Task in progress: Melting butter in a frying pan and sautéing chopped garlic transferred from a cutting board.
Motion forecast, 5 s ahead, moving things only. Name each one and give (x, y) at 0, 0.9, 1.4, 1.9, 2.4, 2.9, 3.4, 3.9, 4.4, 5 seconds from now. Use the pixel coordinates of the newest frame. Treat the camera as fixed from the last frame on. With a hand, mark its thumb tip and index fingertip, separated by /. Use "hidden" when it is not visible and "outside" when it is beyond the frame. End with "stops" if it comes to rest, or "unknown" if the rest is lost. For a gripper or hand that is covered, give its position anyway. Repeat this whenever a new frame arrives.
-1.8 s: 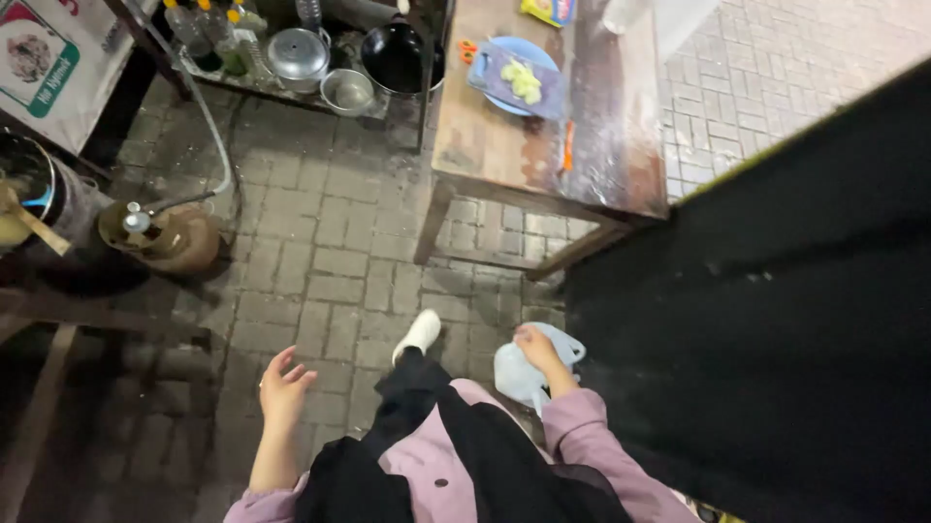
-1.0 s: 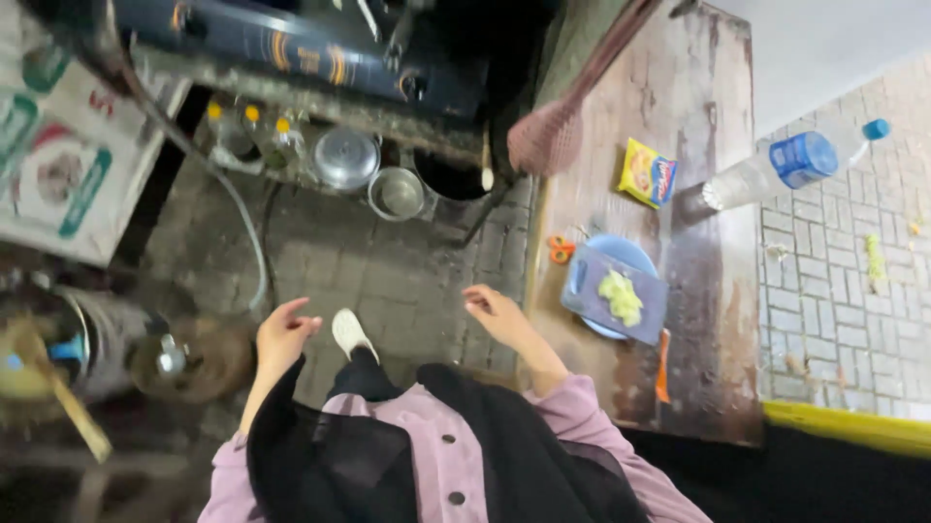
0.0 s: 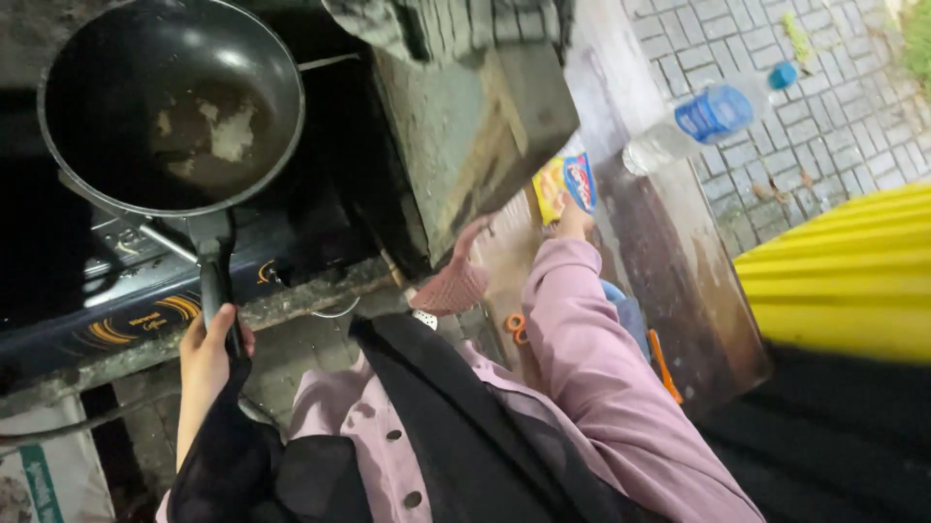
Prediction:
yellow and blue margarine packet: (564, 187) (591, 207) (541, 348) (222, 332) (182, 210) (178, 193) (175, 203) (167, 229) (162, 247) (180, 233)
black frying pan: (172, 108) (177, 117) (209, 100) stops
left hand: (230, 306)/(240, 315) (225, 305)/(232, 314) (170, 336)/(159, 308) (224, 343)/(220, 290) (185, 217)/(155, 198) (178, 194)/(155, 159) (145, 215)/(136, 189) (149, 225)/(133, 207) (141, 216)/(122, 216) (151, 190)/(129, 202)
right hand: (568, 202)/(574, 219) (592, 222)/(611, 213) (552, 365)/(588, 333) (258, 327)/(286, 308) (179, 219)/(187, 197) (191, 219)/(196, 190) (193, 212)/(190, 185) (201, 228)/(205, 220) (165, 215)/(180, 211) (169, 184)/(213, 192)

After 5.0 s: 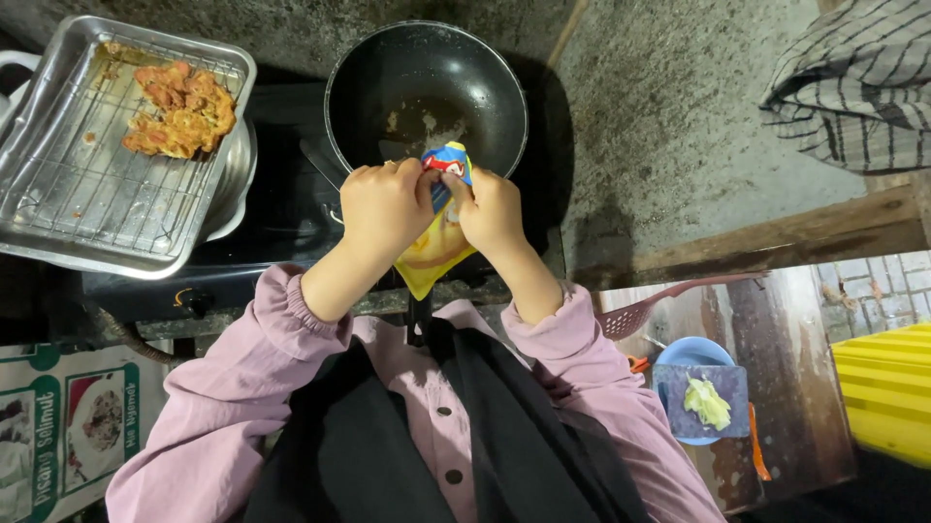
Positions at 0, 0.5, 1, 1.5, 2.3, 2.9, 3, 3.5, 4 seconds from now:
yellow and blue margarine packet: (441, 218) (441, 212) (448, 210) (472, 176) (451, 169) (462, 166) (462, 164) (452, 178) (450, 178)
left hand: (429, 178)/(411, 184) (433, 169)/(417, 179) (441, 173)/(427, 178) (470, 142)/(452, 135) (440, 128)/(426, 145) (465, 135)/(447, 127) (466, 133)/(452, 129) (448, 142)/(453, 136) (450, 147)/(456, 145)
right hand: (441, 176)/(461, 189) (446, 173)/(458, 180) (461, 187)/(464, 183) (469, 144)/(480, 138) (452, 134)/(463, 129) (472, 128)/(465, 140) (473, 131)/(465, 136) (458, 147)/(466, 139) (455, 153)/(464, 145)

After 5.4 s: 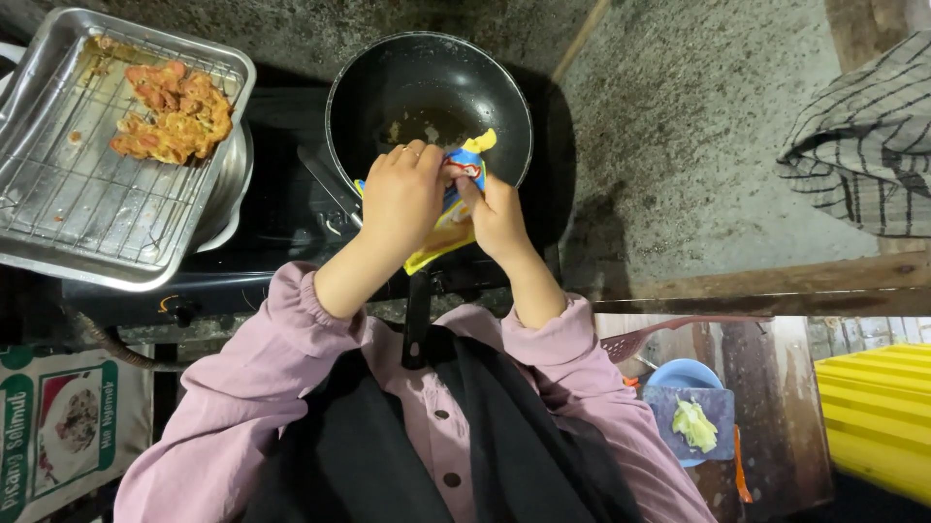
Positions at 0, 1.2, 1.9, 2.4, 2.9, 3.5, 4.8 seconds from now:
yellow and blue margarine packet: (449, 203) (397, 163) (517, 70) (512, 57) (497, 53) (480, 55) (473, 50)
left hand: (456, 169)/(434, 165) (416, 107)/(382, 100) (453, 96)/(453, 64) (469, 103)/(465, 47) (467, 88)/(464, 51) (470, 94)/(471, 67) (459, 103)/(458, 72)
right hand: (457, 170)/(457, 189) (387, 227)/(443, 146) (512, 102)/(531, 64) (511, 77)/(537, 51) (505, 77)/(531, 53) (495, 70)/(522, 40) (492, 64)/(514, 36)

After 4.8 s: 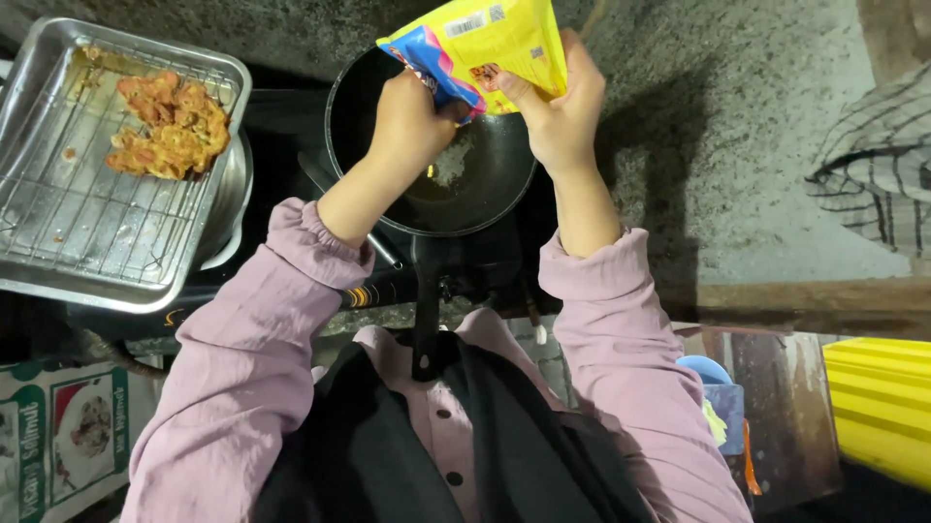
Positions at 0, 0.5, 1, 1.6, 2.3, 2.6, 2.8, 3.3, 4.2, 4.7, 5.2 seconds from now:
yellow and blue margarine packet: (477, 55) (432, 33) (461, 47) (462, 45) (459, 38) (452, 43) (439, 50) (432, 57) (448, 60) stops
left hand: (462, 108)/(461, 75) (459, 59)/(451, 47) (467, 95)/(451, 100) (472, 93)/(466, 81) (480, 86)/(468, 84) (487, 84)/(475, 58) (493, 84)/(489, 66) (491, 102)/(486, 71) (497, 95)/(492, 84) (493, 96)/(492, 82) (486, 91)/(483, 78)
right hand: (498, 73)/(521, 42) (476, 111)/(513, 24) (456, 115)/(468, 95) (458, 112)/(459, 89) (460, 98)/(460, 75) (463, 99)/(460, 84) (459, 104)/(456, 84) (455, 109)/(453, 84) (453, 108)/(459, 81) (454, 103)/(455, 81) (453, 98)/(454, 79)

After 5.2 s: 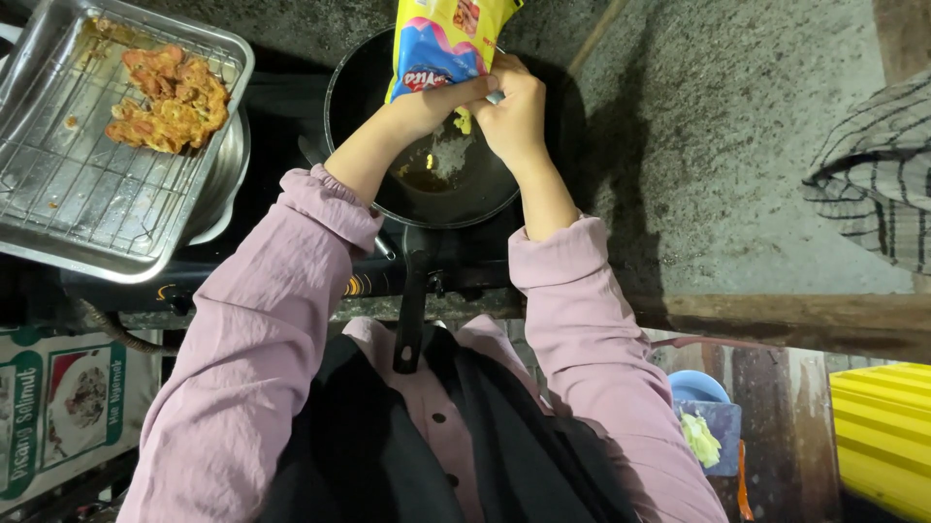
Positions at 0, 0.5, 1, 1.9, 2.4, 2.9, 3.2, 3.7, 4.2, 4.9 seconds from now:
yellow and blue margarine packet: (449, 44) (445, 43) (454, 39) (463, 40) (462, 52) (465, 45) (466, 44) (472, 49) (478, 38) (487, 34)
left hand: (492, 78)/(491, 65) (464, 57)/(464, 34) (466, 51)/(468, 36) (469, 60)/(471, 47) (458, 63)/(453, 30) (457, 54)/(438, 28) (454, 53)/(436, 29) (442, 38)/(428, 16) (453, 40)/(443, 6) (461, 33)/(450, 5)
right hand: (459, 85)/(461, 65) (462, 86)/(459, 64) (464, 85)/(463, 75) (460, 96)/(465, 95) (517, 58)/(504, 37) (508, 51)/(518, 15) (486, 67)/(515, 19) (512, 62)/(508, 38) (500, 67)/(510, 22) (488, 70)/(501, 35)

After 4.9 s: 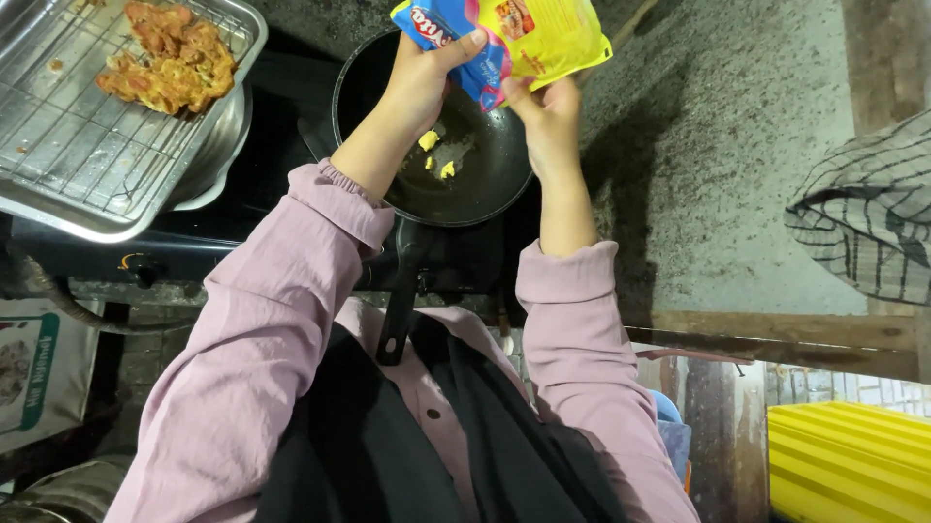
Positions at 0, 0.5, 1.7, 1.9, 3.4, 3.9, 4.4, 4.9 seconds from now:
yellow and blue margarine packet: (506, 44) (518, 39) (504, 39) (492, 39) (479, 48) (498, 67) (499, 87) (498, 87)
left hand: (483, 38)/(475, 10) (490, 34)/(490, 9) (500, 77)/(485, 51) (496, 80)/(483, 54) (470, 102)/(464, 83) (466, 107)/(466, 91) (474, 110)/(473, 98) (474, 109)/(467, 90)
right hand: (503, 77)/(517, 47) (505, 70)/(534, 37) (508, 77)/(505, 68) (505, 79)/(506, 85) (475, 99)/(500, 65) (481, 117)/(502, 74) (474, 120)/(502, 90) (466, 120)/(493, 91)

